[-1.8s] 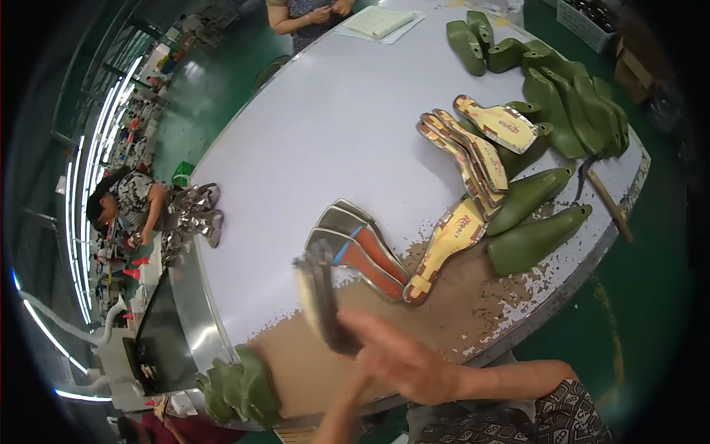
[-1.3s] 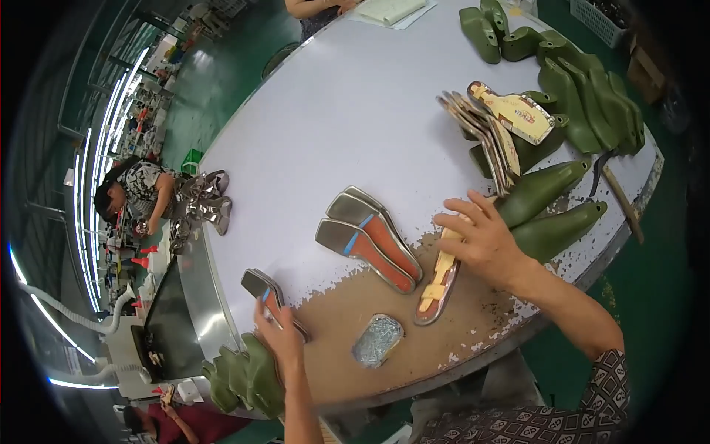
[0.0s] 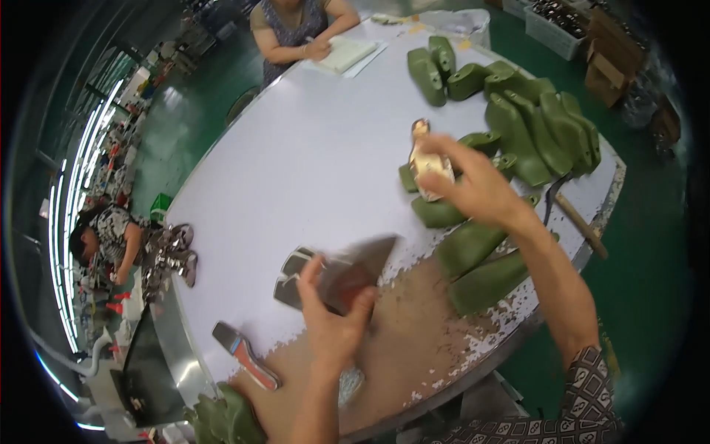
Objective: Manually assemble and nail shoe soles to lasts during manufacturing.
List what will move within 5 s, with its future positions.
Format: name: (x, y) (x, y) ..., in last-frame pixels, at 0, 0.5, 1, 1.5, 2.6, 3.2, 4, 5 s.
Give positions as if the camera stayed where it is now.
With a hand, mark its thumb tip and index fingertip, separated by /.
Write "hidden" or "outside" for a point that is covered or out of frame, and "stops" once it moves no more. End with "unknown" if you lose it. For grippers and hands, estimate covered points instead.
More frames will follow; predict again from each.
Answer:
orange and grey insole with yellow back: (429, 162) (408, 149) (297, 377) (244, 342) (257, 361) (257, 361) (257, 361) hidden
bunch of yellow-backed insoles: (353, 280) (316, 308) (287, 315) (307, 305) (337, 286) (347, 274) (371, 279) (362, 267)
orange and grey insole with yellow back: hidden hidden hidden hidden hidden (299, 312) (336, 335) (258, 379)
stack of orange and silver insoles: (329, 284) (329, 284) (329, 284) (329, 284) (327, 321) (338, 302) (338, 302) (321, 287)
left hand: (366, 290)/(334, 263) (319, 309)/(315, 301) (297, 377)/(286, 364) (277, 361)/(246, 352) (342, 315)/(318, 297) (324, 317)/(303, 301) (338, 339)/(339, 326) (338, 297)/(330, 290)
right hand: (436, 186)/(426, 147) (415, 161)/(417, 128) (329, 372)/(318, 371) (340, 335)/(319, 297) (374, 302)/(372, 272) (366, 308)/(363, 271) (361, 316)/(363, 281) (366, 306)/(368, 270)

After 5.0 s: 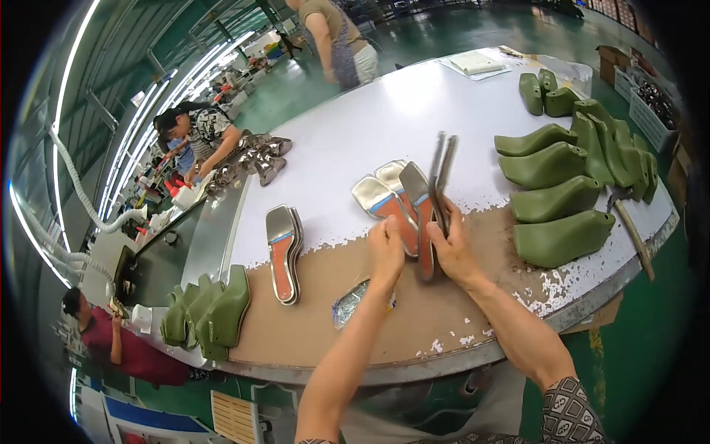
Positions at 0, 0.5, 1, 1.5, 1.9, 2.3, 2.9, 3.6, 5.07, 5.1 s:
green shoe last: (560, 239) (560, 239) (560, 239) (560, 239) (560, 239) (560, 239) (539, 237) (489, 261) (452, 273) (450, 273)
green shoe last: (555, 200) (555, 200) (555, 200) (555, 200) (555, 200) (555, 200) (537, 202) (416, 202) stops
green shoe last: (541, 165) (541, 165) (541, 165) (541, 165) (541, 165) (541, 165) (541, 165) (518, 182) (462, 203) (462, 203)
green shoe last: (534, 140) (534, 140) (534, 140) (534, 140) (534, 140) (534, 140) (534, 140) (514, 146) (479, 167) (479, 167)
green shoe last: (629, 153) (629, 153) (629, 153) (629, 153) (629, 153) (629, 153) (629, 153) (629, 153) (610, 156) (607, 154)
green shoe last: (648, 168) (648, 168) (648, 168) (648, 168) (648, 168) (648, 168) (648, 168) (648, 168) (632, 146) (630, 145)
bunch of yellow-backed insoles: (442, 183) (412, 198) (465, 177) (457, 208) (422, 209) hidden hidden hidden hidden hidden
orange and grey insole with yellow back: (283, 253) (283, 253) (283, 253) (283, 253) (283, 253) (296, 242) (287, 253) stops
stack of orange and silver insoles: (390, 209) (389, 211) (397, 208) (423, 217) (401, 228) (401, 222) (360, 237) stops
left hand: (402, 223)/(396, 220) (408, 232)/(398, 218) (395, 221)/(388, 212) (388, 212)/(403, 216) (346, 237)/(330, 223) (301, 274)/(277, 250) (531, 326)/(530, 280) (515, 266)/(488, 233) (490, 259)/(494, 217) (490, 258)/(494, 217)
right hand: (429, 226)/(441, 201) (423, 237)/(443, 201) (452, 205)/(475, 193) (439, 224)/(466, 196) (422, 241)/(442, 207) (424, 251)/(438, 222) (571, 195)/(574, 182) (524, 167)/(530, 141) (613, 152)/(623, 148) (608, 151)/(619, 147)

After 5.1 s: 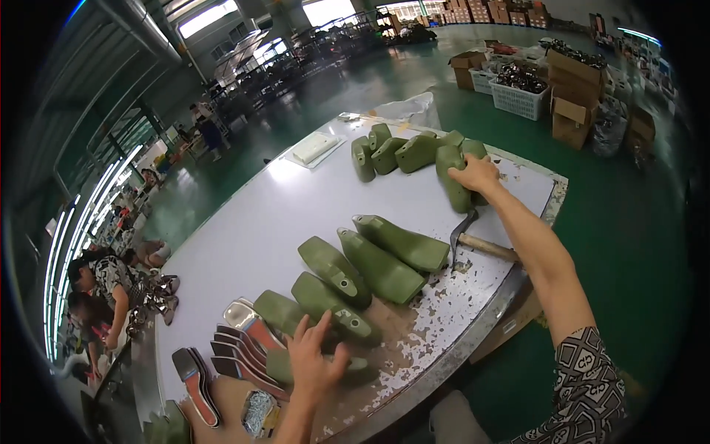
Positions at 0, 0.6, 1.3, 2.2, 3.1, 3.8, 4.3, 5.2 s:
green shoe last: (316, 369) (305, 373) (309, 373) (298, 378) (296, 383) outside outside outside
green shoe last: (453, 178) (385, 234) (369, 274) (369, 274) (369, 274) (369, 274) (369, 274) hidden
green shoe last: (475, 153) (397, 208) (392, 257) (392, 257) (392, 257) (392, 257) (392, 257) hidden
orange and grey insole with yellow back: (195, 385) (195, 385) (195, 385) (195, 385) (158, 373) outside outside outside
left hand: (341, 347)/(328, 313) (331, 366)/(321, 335) outside/(237, 442) outside/(244, 437) (190, 394)/(177, 396) outside outside outside
right hand: (451, 175)/(467, 161) (396, 239)/(408, 218) (320, 398)/(316, 365) (314, 412)/(313, 382) (315, 416)/(313, 387) outside outside outside

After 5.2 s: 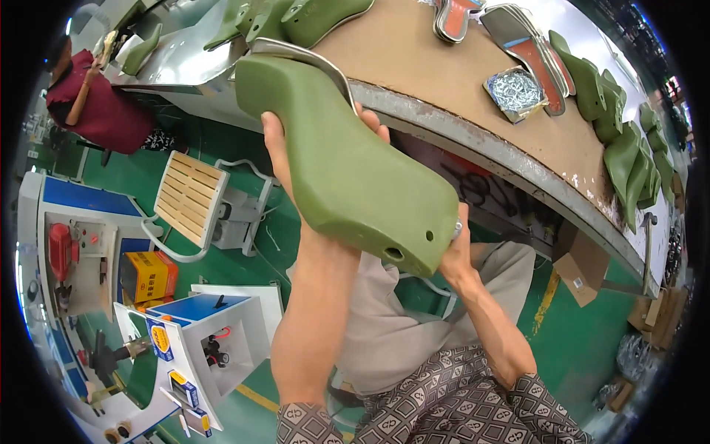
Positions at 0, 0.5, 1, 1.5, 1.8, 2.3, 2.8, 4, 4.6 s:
green shoe last: (349, 166) (464, 170) (452, 186) (438, 233) (425, 231) (494, 158) (503, 146) (410, 223) (397, 213)
orange and grey insole with yellow back: (322, 69) (507, 97) (484, 123) (408, 206) (396, 204) (476, 114) (485, 99) (431, 201) (419, 196)
left hand: (265, 119)/(337, 98) (409, 104)/(488, 125) (326, 135)/(349, 75) (354, 196)/(346, 188) (323, 208)/(317, 176) (256, 371)/(256, 365) (277, 356)/(274, 346) (496, 102)/(494, 97) (493, 79)/(489, 80)
right hand: (417, 226)/(439, 209) (499, 262)/(472, 202) (496, 199)/(512, 142) (469, 238)/(466, 187) (465, 234)/(464, 183) (509, 184)/(515, 139) (522, 180)/(533, 137) (438, 243)/(439, 189) (420, 229)/(426, 180)

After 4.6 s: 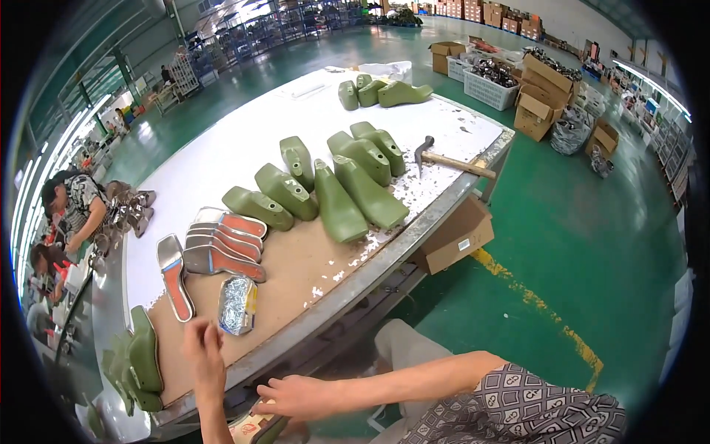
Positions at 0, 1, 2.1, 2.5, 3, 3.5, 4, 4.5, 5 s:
wooden-handled hammer: (449, 162) (439, 149) (302, 332) (298, 354) (262, 389) (237, 382) (262, 316) (368, 365) (316, 394)
left hand: (212, 331)/(212, 332) (269, 405)/(269, 402) (286, 422)/(255, 400) (288, 420)/(259, 397) (298, 418)/(264, 401) stops
right hand: (294, 419)/(257, 407) (453, 158)/(443, 146) (371, 363)/(342, 332) (368, 372)/(331, 352) (338, 389)/(292, 379) (321, 385)/(273, 374) (352, 359)/(321, 340) (373, 375)/(352, 369) (364, 382)/(354, 376)

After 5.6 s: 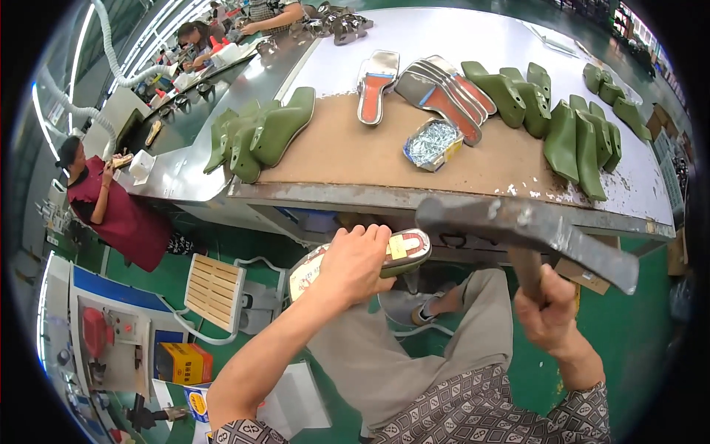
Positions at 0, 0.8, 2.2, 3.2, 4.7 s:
wooden-handled hammer: (524, 253) (530, 172) (522, 163) stops
green shoe last: (364, 264) (277, 112) (339, 148) stops
pair of green shoe lasts with insoles: (224, 138) (224, 138) (229, 134) (192, 149) (208, 135)
orange and grey insole with yellow back: (361, 258) (280, 146) hidden hidden (355, 122)
left hand: (389, 277)/(378, 244) (297, 124)/(257, 123) (235, 147)/(218, 152) (192, 161)/(181, 156) (393, 245)/(388, 215)
right hand: (498, 293)/(493, 265) (546, 211)/(545, 188) (555, 218)/(553, 196) (563, 219)/(560, 199) (547, 208)/(546, 186)

